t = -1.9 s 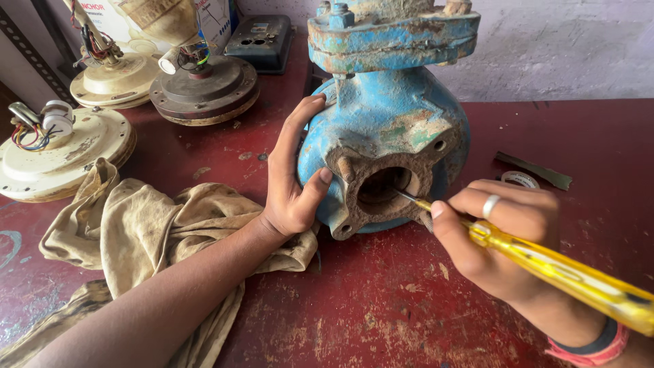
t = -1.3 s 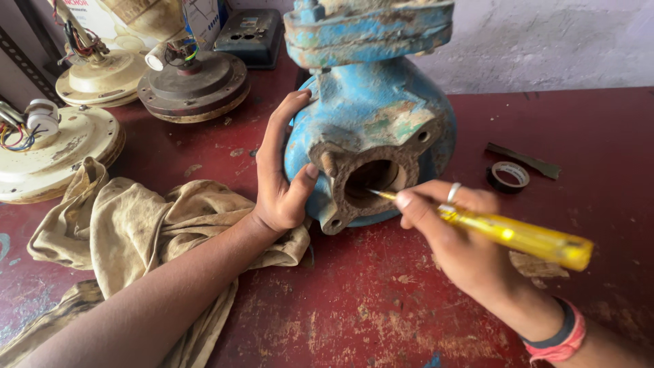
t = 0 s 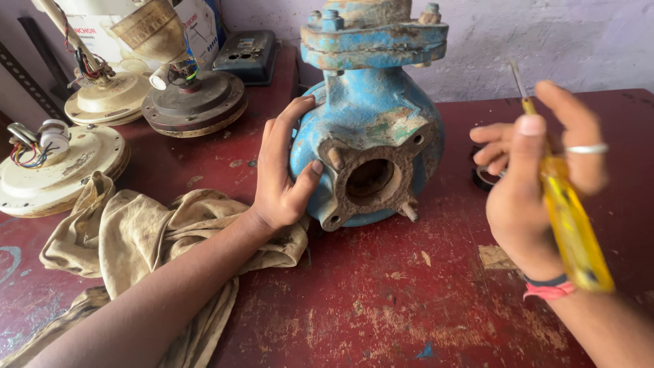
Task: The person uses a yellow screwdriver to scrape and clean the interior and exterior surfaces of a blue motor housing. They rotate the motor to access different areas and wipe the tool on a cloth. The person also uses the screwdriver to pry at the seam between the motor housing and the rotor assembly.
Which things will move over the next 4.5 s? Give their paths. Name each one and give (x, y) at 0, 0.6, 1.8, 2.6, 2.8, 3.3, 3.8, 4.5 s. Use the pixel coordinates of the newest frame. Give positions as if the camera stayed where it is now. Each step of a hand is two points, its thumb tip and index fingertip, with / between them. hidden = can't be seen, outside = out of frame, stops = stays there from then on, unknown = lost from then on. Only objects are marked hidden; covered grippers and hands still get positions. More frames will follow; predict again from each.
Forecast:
yellow screwdriver: (560, 194) (515, 165) (464, 174) (410, 179) (436, 184) (499, 164) (493, 183) (428, 234)
blue motor housing with rotor: (368, 123) (397, 124) (379, 132) (384, 128) (396, 125) (421, 123) stops
left hand: (321, 170)/(305, 101) (348, 153)/(343, 86) (273, 104)/(283, 92) (306, 94)/(318, 106) (304, 96)/(307, 111) (290, 121)/(291, 141) (301, 88)/(311, 101) (353, 142)/(344, 123)
right hand: (524, 128)/(517, 114) (469, 123)/(462, 127) (431, 145)/(441, 115) (349, 178)/(409, 140) (395, 154)/(432, 135) (463, 127)/(491, 106) (458, 128)/(490, 108) (386, 186)/(398, 184)

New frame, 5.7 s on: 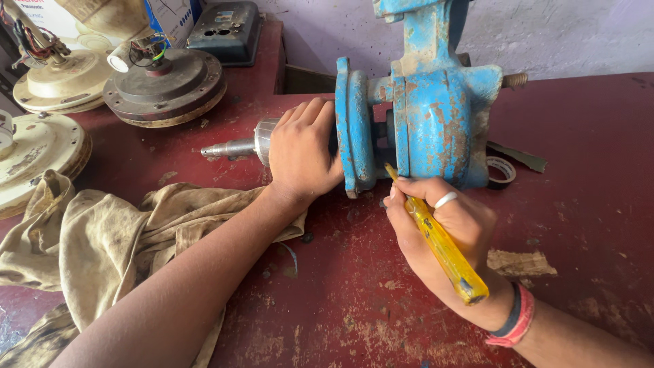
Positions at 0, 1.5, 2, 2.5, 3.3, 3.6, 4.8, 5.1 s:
yellow screwdriver: (429, 227) (495, 243) (484, 244) (485, 250) (471, 253) (460, 258) (453, 261) (452, 257)
left hand: (360, 137)/(333, 123) (405, 108)/(403, 94) (391, 87)/(393, 96) outside/(265, 14) outside outside outside outside
right hand: (391, 191)/(403, 184) (456, 201)/(481, 190) (445, 208)/(468, 196) (441, 210)/(460, 198) (422, 210)/(439, 200) (413, 215)/(427, 205) (402, 214)/(410, 206) (401, 213)/(410, 205)

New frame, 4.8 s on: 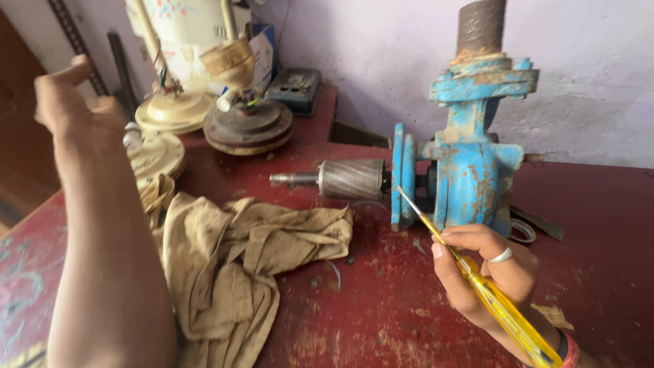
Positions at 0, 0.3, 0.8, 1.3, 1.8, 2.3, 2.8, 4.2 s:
yellow screwdriver: (478, 281) (478, 277) (477, 277) (458, 282) (394, 297) (371, 289) (378, 303) (433, 246)
stained beige cloth: (225, 262) (225, 262) (225, 262) (230, 280) (283, 293) (287, 298) (291, 290) (354, 299)
left hand: outside outside/(115, 10) (248, 80)/(262, 104) (337, 249)/(297, 235) (381, 236)/(371, 259) (358, 191)/(385, 239) (330, 157)/(371, 219) (363, 228)/(381, 171)
right hand: (440, 240)/(447, 234) (439, 239)/(448, 234) (435, 242)/(444, 241) (415, 253)/(423, 247) (368, 282)/(394, 227) (380, 283)/(375, 251) (387, 289)/(377, 251) (420, 230)/(421, 236)

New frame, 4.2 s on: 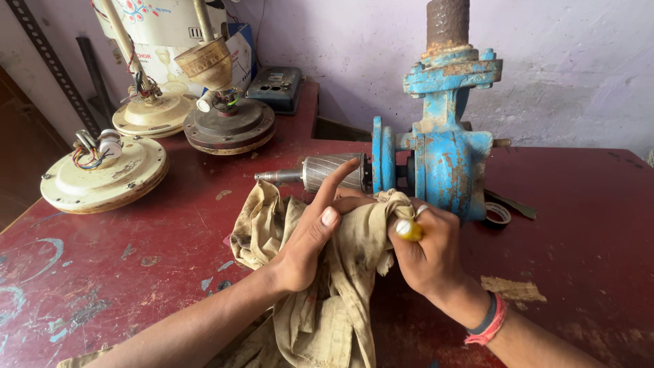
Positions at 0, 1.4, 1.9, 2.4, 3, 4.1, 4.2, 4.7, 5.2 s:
yellow screwdriver: (409, 230) (468, 209) (462, 220) (491, 199) (473, 221) (485, 214) (478, 217) (403, 239) (456, 219)
stained beige cloth: (332, 281) (361, 261) (373, 289) (383, 294) (365, 295) (359, 298) (361, 298) (338, 277) (356, 269)
left hand: (336, 212)/(355, 161) (357, 201)/(369, 141) (417, 260)/(422, 190) (394, 264)/(413, 200) (409, 254)/(414, 190) (423, 239)/(411, 229) (425, 241)/(406, 228) (377, 187)/(399, 163) (377, 145)/(418, 196)
right hand: (395, 215)/(397, 221) (440, 197)/(456, 182) (438, 199)/(431, 183) (452, 201)/(442, 197) (435, 203)/(428, 192) (436, 193)/(460, 184) (430, 198)/(452, 187) (368, 244)/(418, 167) (430, 207)/(428, 168)

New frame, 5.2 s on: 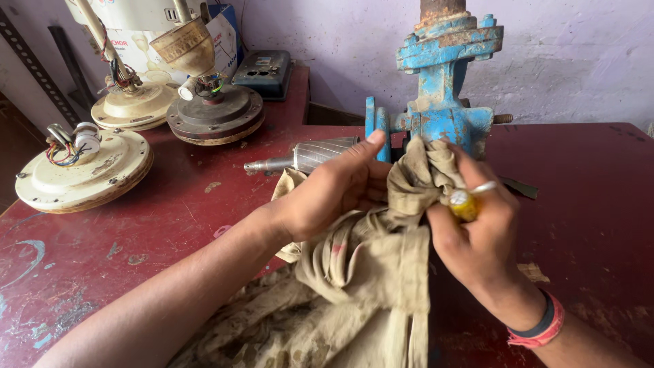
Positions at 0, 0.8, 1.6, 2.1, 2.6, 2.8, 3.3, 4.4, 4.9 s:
yellow screwdriver: (464, 205) (465, 233) (554, 187) (490, 242) (420, 241) (410, 241) (416, 240) (424, 240) (434, 233)
stained beige cloth: (358, 266) (374, 294) (278, 248) (227, 223) stops
left hand: (376, 129)/(422, 183) (395, 237)/(394, 218) (267, 157)/(241, 152) (338, 213)/(324, 201) (344, 186)/(356, 146) (351, 184)/(353, 129) stops
right hand: (435, 194)/(432, 152) (445, 221)/(427, 197) (632, 150)/(533, 153) (458, 201)/(448, 198) (397, 226)/(406, 217) (387, 230)/(397, 215) (393, 226)/(398, 212) (397, 220)/(407, 213) (412, 218)/(417, 207)

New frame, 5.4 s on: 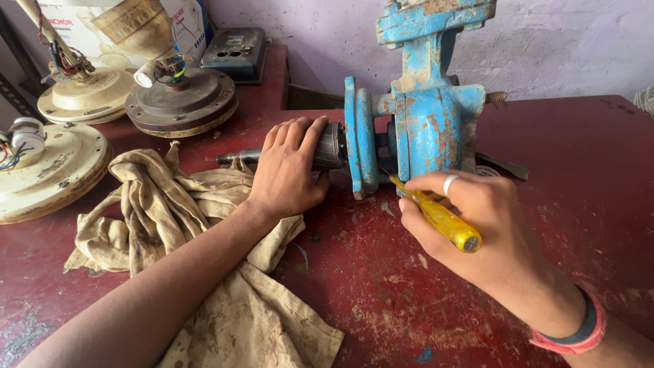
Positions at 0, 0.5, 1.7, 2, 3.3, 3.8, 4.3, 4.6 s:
yellow screwdriver: (429, 209) (431, 227) (433, 237) (436, 240) (431, 221) (417, 221) (431, 219) (420, 216)
right hand: (405, 209)/(409, 193) (405, 209)/(410, 203) (404, 214)/(409, 210) (411, 212)/(417, 210) (404, 213)/(405, 199) (394, 226)/(395, 205) (415, 225)/(420, 207) (405, 220)/(408, 201)

